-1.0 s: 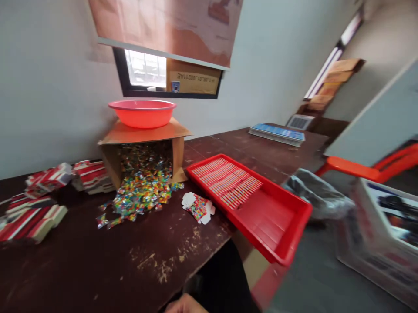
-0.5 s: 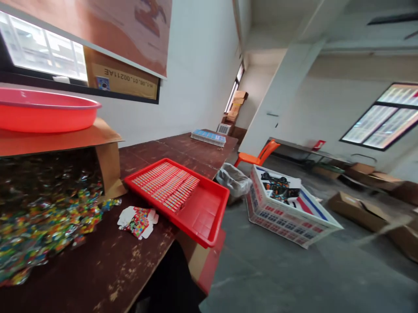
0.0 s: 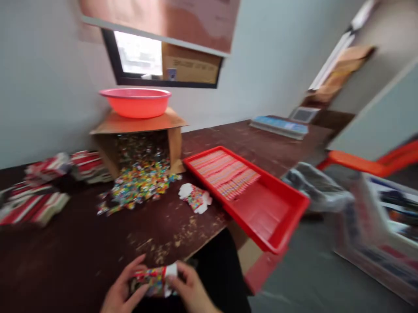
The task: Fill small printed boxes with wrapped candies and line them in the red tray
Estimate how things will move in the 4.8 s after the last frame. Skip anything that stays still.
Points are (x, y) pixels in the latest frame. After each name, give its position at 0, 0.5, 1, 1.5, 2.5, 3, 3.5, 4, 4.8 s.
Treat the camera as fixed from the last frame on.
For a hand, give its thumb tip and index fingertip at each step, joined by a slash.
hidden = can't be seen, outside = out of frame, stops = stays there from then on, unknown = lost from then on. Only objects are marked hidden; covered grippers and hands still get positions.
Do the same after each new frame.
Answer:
small colorful printed box: (155, 281) (128, 286) (133, 269) (137, 282) (148, 281) (144, 293) (135, 283) (74, 246) (70, 254)
left hand: (150, 292)/(149, 269) (132, 287)/(138, 277) (136, 263)/(143, 258) (132, 265)/(151, 270) (150, 272)/(162, 263) (152, 280)/(158, 271) (149, 270)/(156, 261) (79, 245)/(73, 247) unknown
right hand: (165, 279)/(159, 282) (147, 211)/(149, 197) (168, 263)/(164, 264) (152, 256)/(152, 256) (151, 261)/(145, 263) (154, 273)/(145, 270) (145, 265)/(136, 262) (192, 206)/(194, 194) (148, 277)/(149, 255)

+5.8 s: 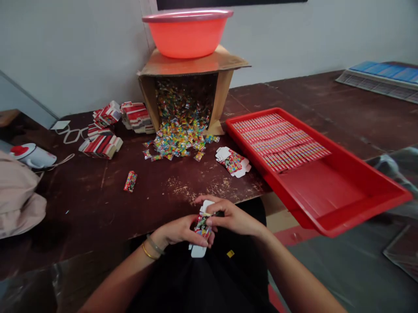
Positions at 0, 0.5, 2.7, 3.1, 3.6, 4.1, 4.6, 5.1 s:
small colorful printed box: (202, 229) (200, 232) (190, 242) (186, 236) (177, 211) (188, 215) (190, 218) (192, 208)
wrapped candy: hidden hidden (202, 153) (202, 153) (197, 172) (190, 200) hidden hidden
left hand: (211, 242)/(212, 233) (200, 223)/(195, 211) (182, 228)/(187, 218) (188, 243)/(190, 232) (179, 206)/(185, 210) (185, 203)/(195, 213) (186, 206)/(197, 214) (191, 208)/(196, 203)
right hand: (204, 223)/(204, 226) (207, 219)/(211, 218) (193, 259)/(190, 223) (188, 197)/(184, 193) (191, 216)/(190, 197) (193, 202)/(188, 197) (199, 208)/(195, 204) (193, 208)/(185, 204)

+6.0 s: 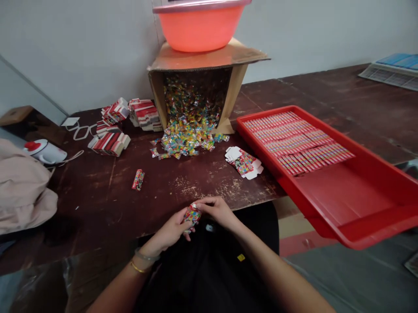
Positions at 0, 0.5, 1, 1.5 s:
small colorful printed box: (191, 217) (175, 196) (143, 180) (144, 184)
left hand: (197, 221)/(199, 208) (170, 198)/(168, 187) (139, 181)/(140, 178) (138, 185)/(123, 173)
right hand: (196, 206)/(191, 206) (174, 190)/(174, 182) (149, 177)/(149, 169) (225, 171)/(223, 165)

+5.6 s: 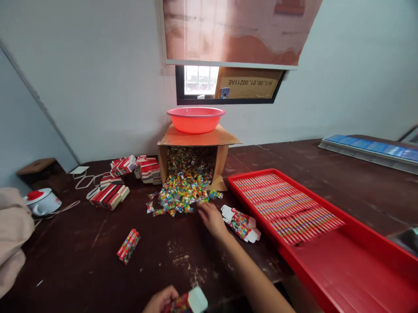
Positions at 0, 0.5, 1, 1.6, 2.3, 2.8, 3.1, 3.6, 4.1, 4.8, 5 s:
small colorful printed box: hidden (171, 290) (191, 293) (193, 298) (178, 298) (155, 254) (134, 245) stops
small colorful printed box: hidden hidden hidden hidden hidden hidden hidden (235, 220) (230, 246) outside outside
right hand: (200, 217)/(196, 211) (204, 303)/(201, 273) (201, 280)/(199, 279) (200, 293)/(199, 285) (188, 280)/(181, 272) (157, 240)/(154, 241) (139, 233)/(136, 230) (236, 234)/(235, 222) (227, 263)/(234, 242) outside outside

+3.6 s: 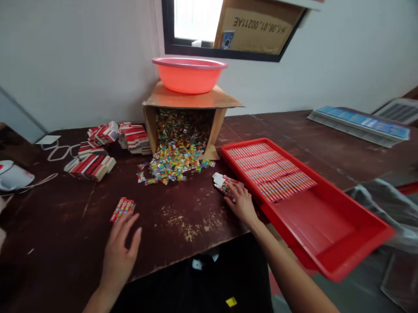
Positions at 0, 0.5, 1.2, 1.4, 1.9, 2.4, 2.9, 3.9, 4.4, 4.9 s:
small colorful printed box: (227, 185) (221, 207) (183, 264) (185, 267) (190, 282) (191, 271) (193, 311) outside (169, 282) (158, 252)
left hand: (140, 229)/(140, 214) (201, 247)/(201, 231) (203, 276)/(195, 271) (204, 280)/(196, 270) (198, 271)/(193, 254) (190, 262)/(184, 245) (191, 286)/(192, 294) (186, 310)/(194, 298) (167, 280)/(165, 263) (157, 251)/(166, 244)
right hand: (226, 196)/(226, 187) (218, 221)/(226, 203) (184, 272)/(186, 269) (190, 273)/(197, 277) (194, 266)/(194, 236) (201, 263)/(199, 248) (204, 277)/(200, 264) (188, 294)/(179, 299) (180, 239)/(173, 236) (189, 208)/(185, 204)

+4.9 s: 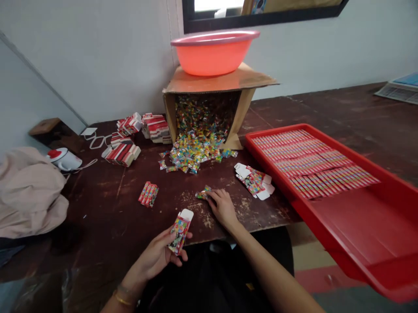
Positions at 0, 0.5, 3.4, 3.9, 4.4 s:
small colorful printed box: (180, 233) (204, 228) (183, 207) stops
stack of flat printed boxes: (254, 182) (254, 182) (254, 179) (246, 181) (255, 171)
wrapped candy: (201, 195) (215, 207) hidden hidden hidden
wrapped candy: (208, 190) (217, 178) stops
left hand: (178, 232)/(186, 227) (207, 230)/(206, 217) (167, 195)/(153, 186) (168, 197)/(156, 187) (177, 204)/(169, 193)
right hand: (209, 197)/(205, 193) (221, 198)/(220, 200) (248, 183)/(252, 169) (244, 183)/(252, 178) (258, 178)/(257, 176)

